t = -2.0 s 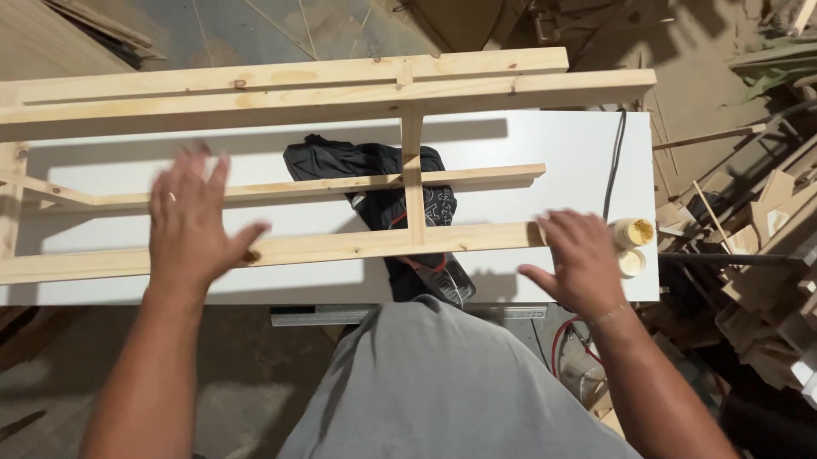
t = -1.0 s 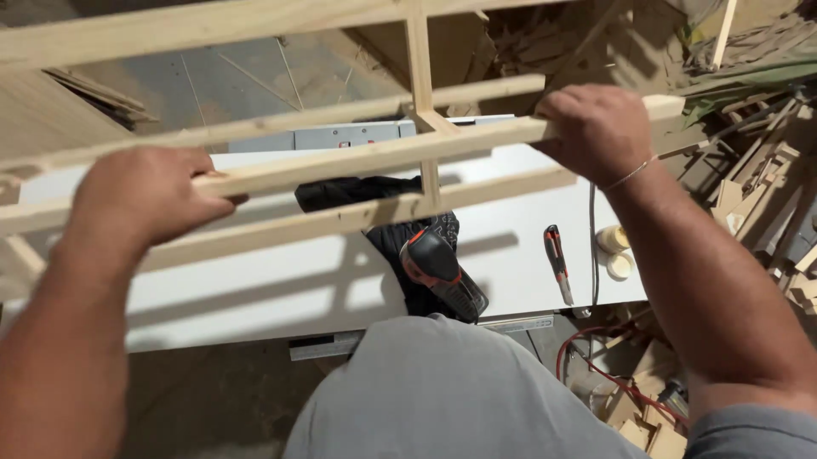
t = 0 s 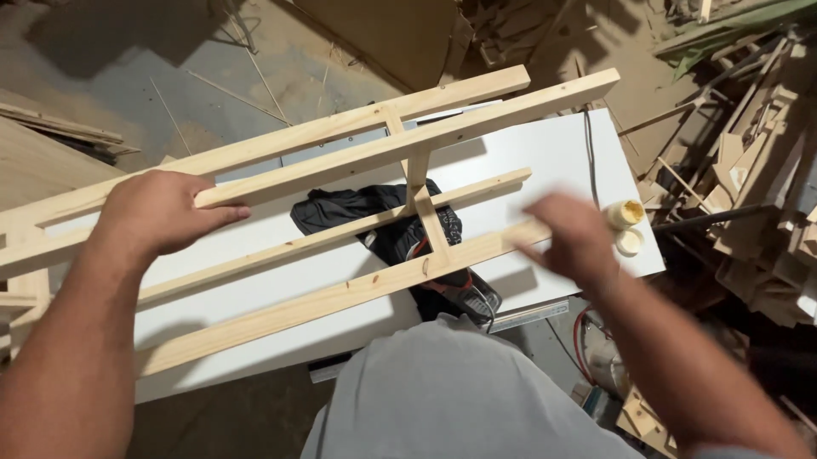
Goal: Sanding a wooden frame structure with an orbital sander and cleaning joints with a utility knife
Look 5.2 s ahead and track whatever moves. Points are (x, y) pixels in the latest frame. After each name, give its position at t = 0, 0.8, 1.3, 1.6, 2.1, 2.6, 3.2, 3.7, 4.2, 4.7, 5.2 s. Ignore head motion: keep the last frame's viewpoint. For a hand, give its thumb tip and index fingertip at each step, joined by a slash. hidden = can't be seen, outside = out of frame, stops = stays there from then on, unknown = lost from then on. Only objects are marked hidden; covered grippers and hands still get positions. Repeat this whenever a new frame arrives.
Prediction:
wooden frame structure: (319, 210) (326, 209) (346, 225) (355, 216) (360, 215) stops
black and orange orbital sander: (460, 288) (451, 288) (534, 313) (525, 286) (526, 269) (537, 278) stops
red and black utility knife: (566, 251) (566, 251) (566, 251) (566, 251) (566, 251) (564, 227) (623, 230) (651, 225) (646, 228) (645, 227) (656, 243)
left hand: (252, 210)/(205, 215) (378, 160)/(350, 153) (393, 192)/(350, 185) (387, 177)/(335, 175) (369, 173)/(330, 170) (371, 184)/(333, 188) (367, 188)/(333, 191) (364, 198)/(329, 201) (368, 199)/(327, 194) (372, 197)/(328, 194) (374, 194)/(325, 197)
right hand: (502, 233)/(511, 212) (454, 298)/(447, 275) (537, 334)/(538, 293) (519, 298)/(514, 270) (517, 282)/(524, 250) (574, 261)/(558, 254) (624, 242)/(611, 230) (660, 230)/(644, 217) (656, 233)/(641, 220) stops

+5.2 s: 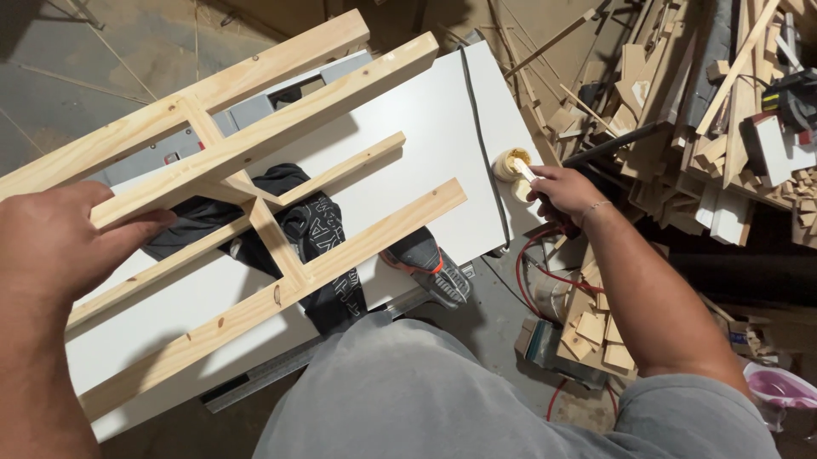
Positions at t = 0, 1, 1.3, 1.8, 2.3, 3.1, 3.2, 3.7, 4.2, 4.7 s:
wooden frame structure: (189, 232) (121, 262) stops
red and black utility knife: (541, 191) (334, 292) (318, 297) (315, 300) (316, 303) (316, 301) (312, 298) (307, 301) (301, 298) (302, 294)
left hand: (169, 214)/(108, 230) (194, 205)/(122, 201) (200, 210)/(134, 210) (197, 216)/(136, 213) (197, 214)/(136, 212) (192, 211)/(133, 210) (193, 212)/(132, 209) (193, 216)/(127, 211) (189, 212)/(117, 205) (188, 209)/(114, 203)
right hand: (535, 183)/(527, 170) (339, 307)/(319, 284) (335, 303)/(303, 291) (329, 317)/(303, 299) (329, 318)/(303, 299) (333, 314)/(301, 297) (333, 314)/(299, 298) (323, 308)/(300, 301) (323, 309)/(293, 301) (318, 306)/(293, 296)

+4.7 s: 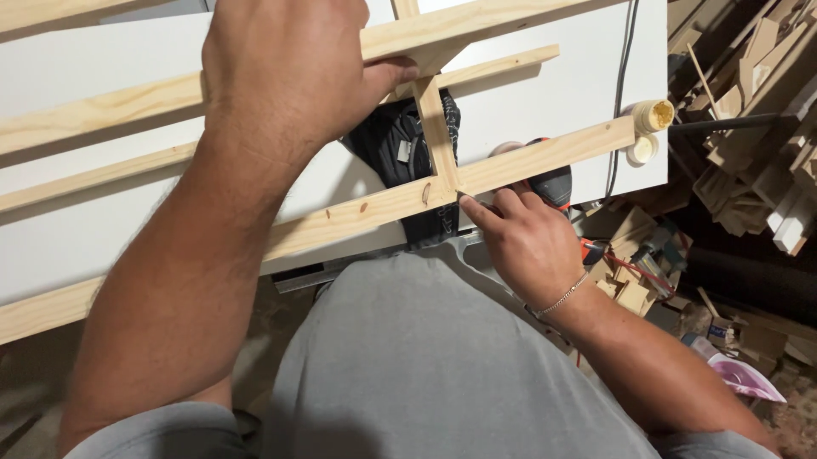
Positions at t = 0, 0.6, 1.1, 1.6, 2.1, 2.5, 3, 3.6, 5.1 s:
red and black utility knife: (467, 201) (468, 194) (468, 200) (468, 193) (474, 193) (455, 204) (453, 206) (456, 212) (435, 208)
right hand: (487, 218)/(463, 201) (488, 214)/(465, 192) (487, 217)/(468, 198) (487, 211)/(466, 188) (487, 215)/(471, 185) (471, 227)/(450, 196) (471, 228)/(449, 199) (481, 233)/(457, 204) (453, 229)/(433, 206)

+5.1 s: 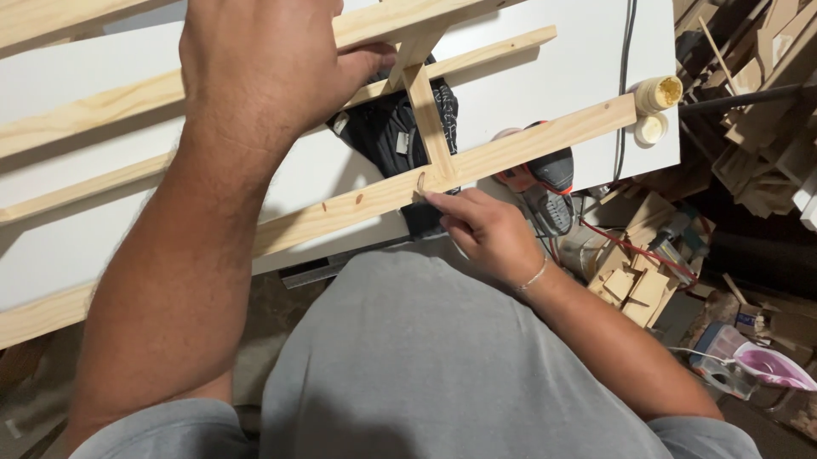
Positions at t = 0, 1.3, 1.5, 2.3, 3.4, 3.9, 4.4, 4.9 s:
wooden frame structure: (314, 111) (299, 117) (301, 115) (304, 117) (309, 114) (319, 110) (362, 96) (356, 104)
red and black utility knife: (431, 200) (427, 206) (425, 204) (428, 202) (444, 207) (475, 209) (661, 189) (624, 119)
left hand: (392, 58)/(324, 30) (398, 61)/(328, 21) (393, 60)/(326, 35) (392, 63)/(325, 42) (392, 59)/(315, 44) (385, 60)/(310, 48) (368, 65)/(293, 55) (340, 65)/(279, 66)
right hand: (451, 220)/(430, 198) (455, 225)/(425, 205) (456, 222)/(423, 203) (459, 222)/(425, 201) (461, 222)/(430, 199) (492, 227)/(466, 204) (666, 152)/(657, 152) (604, 118)/(607, 108)

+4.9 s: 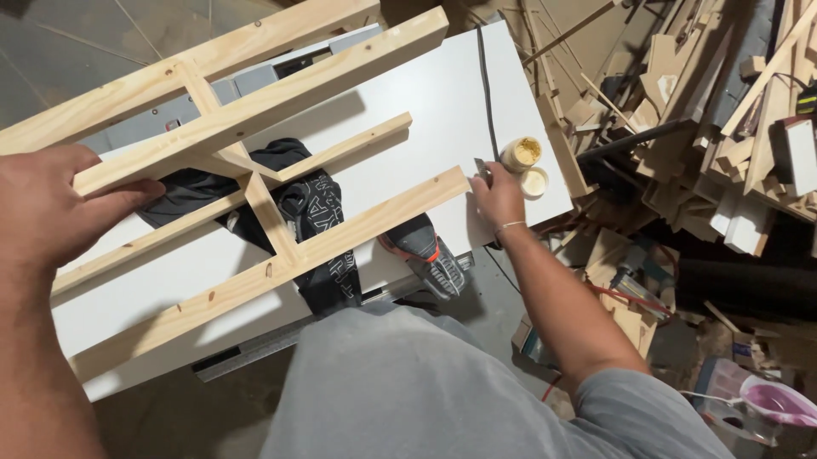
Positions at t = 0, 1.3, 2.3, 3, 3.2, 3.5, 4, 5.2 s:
wooden frame structure: (192, 210) (72, 262) (46, 261) (52, 262) (53, 261) (53, 263) (44, 271) (55, 270)
black and orange orbital sander: (420, 249) (383, 264) (246, 261) (218, 279) (184, 289) (193, 292) (211, 287) (204, 254)
red and black utility knife: (485, 176) (426, 255) stops
left hand: (157, 184)/(107, 192) (47, 197)/(5, 207) (47, 192)/(6, 198) (56, 193)/(9, 193) (58, 195)/(9, 193) (60, 192)/(4, 198) (42, 176)/outside (42, 182)/outside
right hand: (475, 177)/(482, 166) (371, 264)/(389, 230) (246, 258)/(233, 202) (226, 288)/(204, 214) (205, 294)/(161, 224) (206, 303)/(175, 221) (224, 296)/(189, 218) (234, 256)/(172, 200)

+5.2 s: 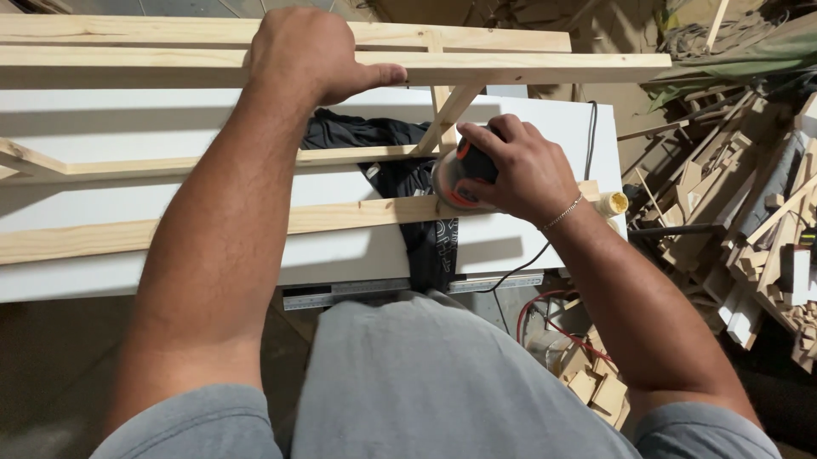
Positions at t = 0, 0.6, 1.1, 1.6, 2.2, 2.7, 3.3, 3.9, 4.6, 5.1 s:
black and orange orbital sander: (472, 173) (509, 202) (478, 188) (456, 165) (453, 165) (446, 166) (441, 172) (497, 191) (433, 185) (466, 180)
left hand: (412, 73)/(330, 80) (410, 67)/(337, 79) (409, 65)/(337, 60) (407, 62)/(333, 60) (407, 57)/(337, 60) (404, 55)/(339, 55) (403, 60)/(338, 61) (402, 57)/(340, 49) (401, 57)/(340, 51) (401, 56)/(334, 64)
right hand: (471, 188)/(463, 126) (504, 219)/(495, 165) (479, 202)/(466, 146) (460, 178)/(446, 112) (457, 171)/(449, 106) (448, 176)/(438, 108) (442, 188)/(428, 121) (496, 209)/(487, 148) (435, 201)/(414, 141) (468, 197)/(459, 126)

